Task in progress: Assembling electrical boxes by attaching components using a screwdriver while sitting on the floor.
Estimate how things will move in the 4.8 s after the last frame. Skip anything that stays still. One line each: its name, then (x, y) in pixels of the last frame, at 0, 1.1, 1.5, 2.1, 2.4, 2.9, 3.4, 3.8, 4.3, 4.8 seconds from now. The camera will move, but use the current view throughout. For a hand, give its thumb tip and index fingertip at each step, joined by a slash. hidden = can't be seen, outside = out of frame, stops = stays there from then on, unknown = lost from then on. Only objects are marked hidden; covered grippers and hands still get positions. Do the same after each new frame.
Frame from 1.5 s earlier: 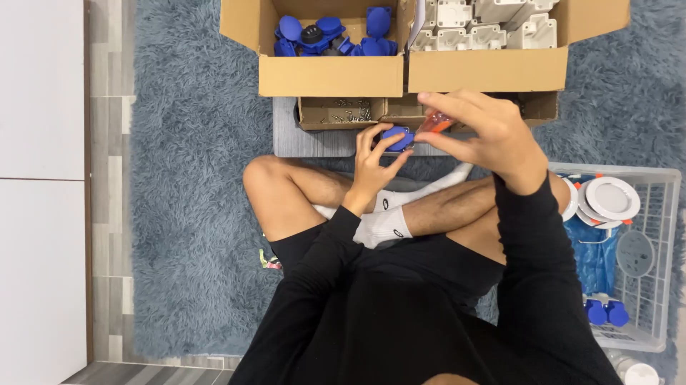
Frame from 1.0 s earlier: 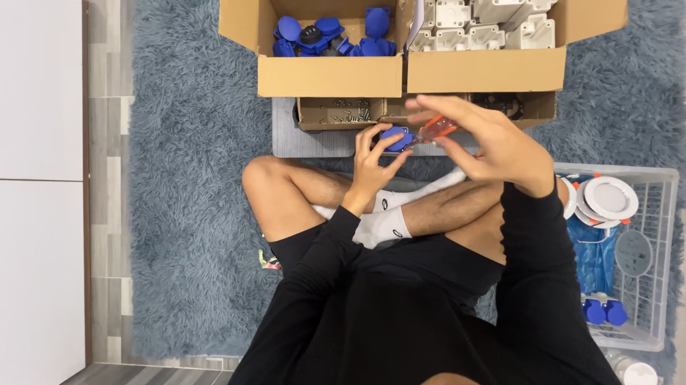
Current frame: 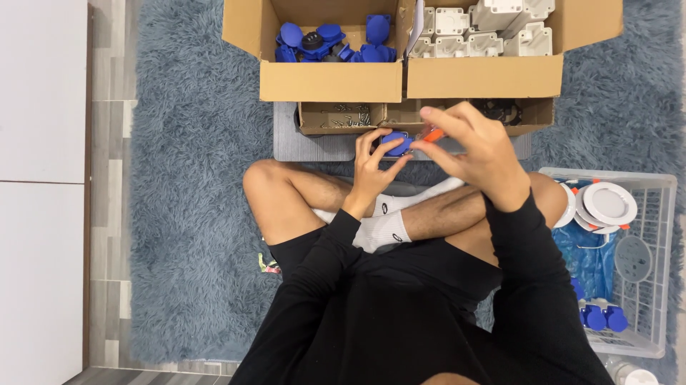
orange-handled screwdriver: (429, 136) (403, 121) (423, 120) (434, 122) (438, 122) (450, 124) (452, 133) (449, 136) (398, 145) (345, 128)
small metal screw: hidden hidden hidden hidden hidden (355, 130) (356, 137) (365, 149) hidden hidden
left hand: (409, 153)/(403, 139) (413, 156)/(406, 142) (375, 137)/(367, 122) (348, 121)/(349, 115) (348, 122)/(351, 117) (351, 130)/(358, 127) (349, 137)/(358, 133) (378, 154)/(377, 130) (391, 160)/(397, 131) (362, 138)/(330, 111)
right hand: (421, 139)/(421, 108) (395, 124)/(410, 110) (435, 121)/(459, 106) (463, 120)/(490, 107) (470, 120)/(498, 107) (495, 121)/(520, 108) (486, 133)/(518, 117) (470, 135)/(514, 101) (392, 163)/(415, 113) (394, 160)/(398, 144)

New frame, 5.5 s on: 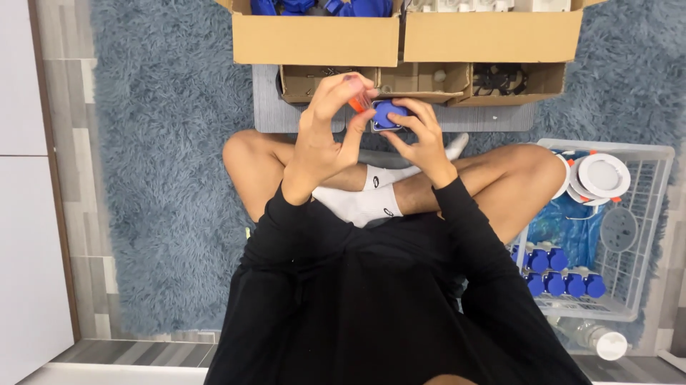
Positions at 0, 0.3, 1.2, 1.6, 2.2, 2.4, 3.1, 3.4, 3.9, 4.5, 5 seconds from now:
orange-handled screwdriver: (361, 103) (367, 109) (381, 113) (383, 117) (387, 118) (389, 119) (392, 121) (390, 121) (390, 120) (391, 117) (386, 119)
left hand: (370, 112)/(360, 84) (376, 114)/(378, 88) (392, 121)/(402, 95) (399, 126)/(406, 95) (394, 119)/(411, 94) (391, 121)/(412, 98) (391, 120)/(416, 96) (407, 131)/(412, 98) (401, 124)/(411, 92) (389, 119)/(413, 92) (400, 128)/(411, 92)

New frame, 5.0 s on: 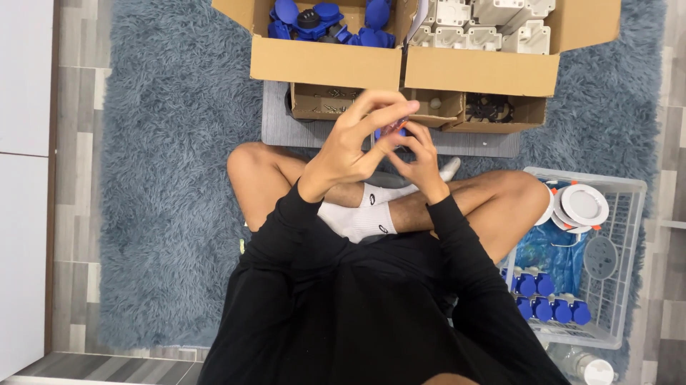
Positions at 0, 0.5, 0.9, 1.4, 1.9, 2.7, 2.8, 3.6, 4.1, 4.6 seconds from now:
orange-handled screwdriver: (393, 127) (393, 127) (390, 130) (389, 130) (392, 128) (396, 130) (396, 132) (288, 101) (291, 108) (314, 167)
left hand: (405, 136)/(417, 104) (408, 138)/(412, 105) (408, 140)/(410, 107) (406, 138)/(409, 107) (397, 134)/(413, 108) (400, 137)/(417, 102) (400, 136)/(420, 109) (295, 101)/(265, 93) (295, 109)/(257, 94) (307, 171)/(233, 151)
right hand: (384, 149)/(393, 139) (384, 148)/(393, 136) (385, 149)/(393, 140) (384, 149)/(394, 139) (382, 149)/(393, 141) (385, 149)/(394, 141) (386, 149)/(395, 141) (383, 152)/(392, 138) (383, 147)/(390, 134) (394, 161)/(382, 145)

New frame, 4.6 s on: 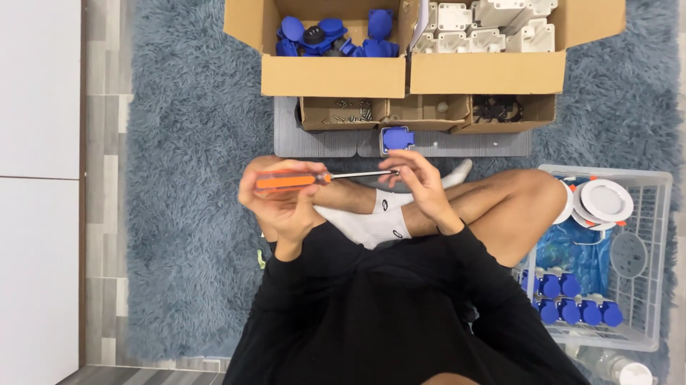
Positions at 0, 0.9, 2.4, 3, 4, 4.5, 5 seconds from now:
orange-handled screwdriver: (322, 178) (331, 179) (322, 128) (347, 110) (381, 103) (387, 106) (390, 108)
small metal screw: (394, 172) (397, 175) (372, 135) (381, 132) hidden hidden hidden
left hand: (315, 182)/(244, 166) (331, 182)/(267, 163) (334, 136)/(277, 104) (366, 122)/(329, 86) (394, 111)/(394, 77) (395, 111)/(400, 82) (389, 105)/(404, 82)
right hand: (403, 167)/(390, 152) (403, 175)/(402, 168) (384, 151)/(390, 156) (389, 154)/(398, 161) stops

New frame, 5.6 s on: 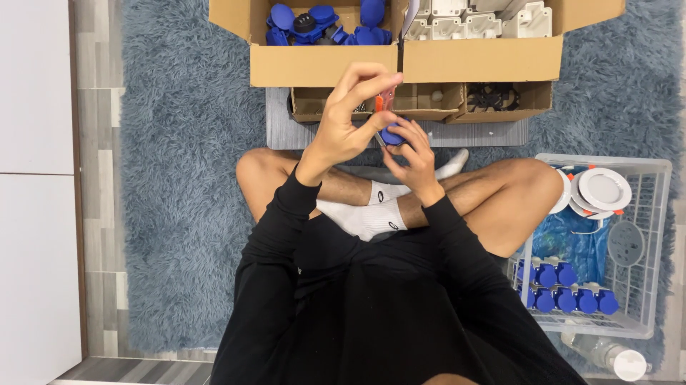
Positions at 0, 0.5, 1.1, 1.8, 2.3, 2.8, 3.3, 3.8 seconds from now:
left hand: (397, 115)/(400, 81) (399, 113)/(398, 81) (394, 102)/(393, 63) (387, 98)/(401, 71) (400, 109)/(396, 75) (392, 101)/(393, 69) (382, 96)/(395, 69) (393, 106)/(394, 73)

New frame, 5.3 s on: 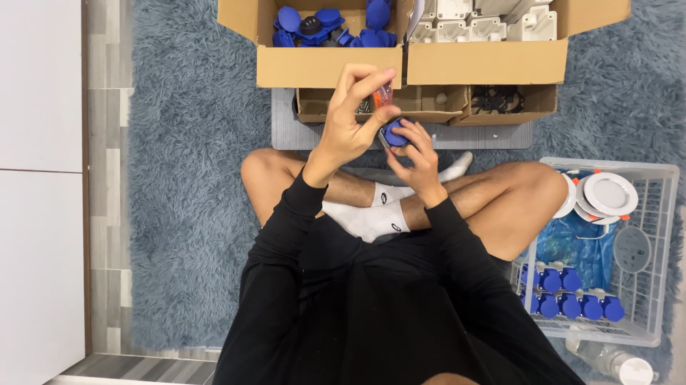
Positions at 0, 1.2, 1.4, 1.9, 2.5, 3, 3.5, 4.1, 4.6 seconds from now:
orange-handled screwdriver: (383, 99) (383, 100) (369, 125) (370, 194) (380, 202) (391, 204) stops
white electrical box with blue socket cover: (396, 134) (395, 133) (397, 132) (393, 134) (395, 141) (400, 201) (393, 221) (395, 238) (399, 237)
left hand: (400, 110)/(395, 73) (394, 113)/(390, 72) (387, 137)/(373, 101) (375, 193)/(379, 187) (376, 206)/(385, 212) (380, 209)/(382, 184) (390, 230)/(388, 195) (381, 226)/(396, 218) (395, 259)/(395, 217)
right hand: (389, 150)/(398, 157) (388, 149)/(396, 156) (387, 145)/(393, 148) (386, 146)/(397, 139) (386, 152)/(412, 125) (396, 217)/(415, 182) (393, 240)/(408, 198) (399, 254)/(407, 225) (401, 251)/(408, 220)

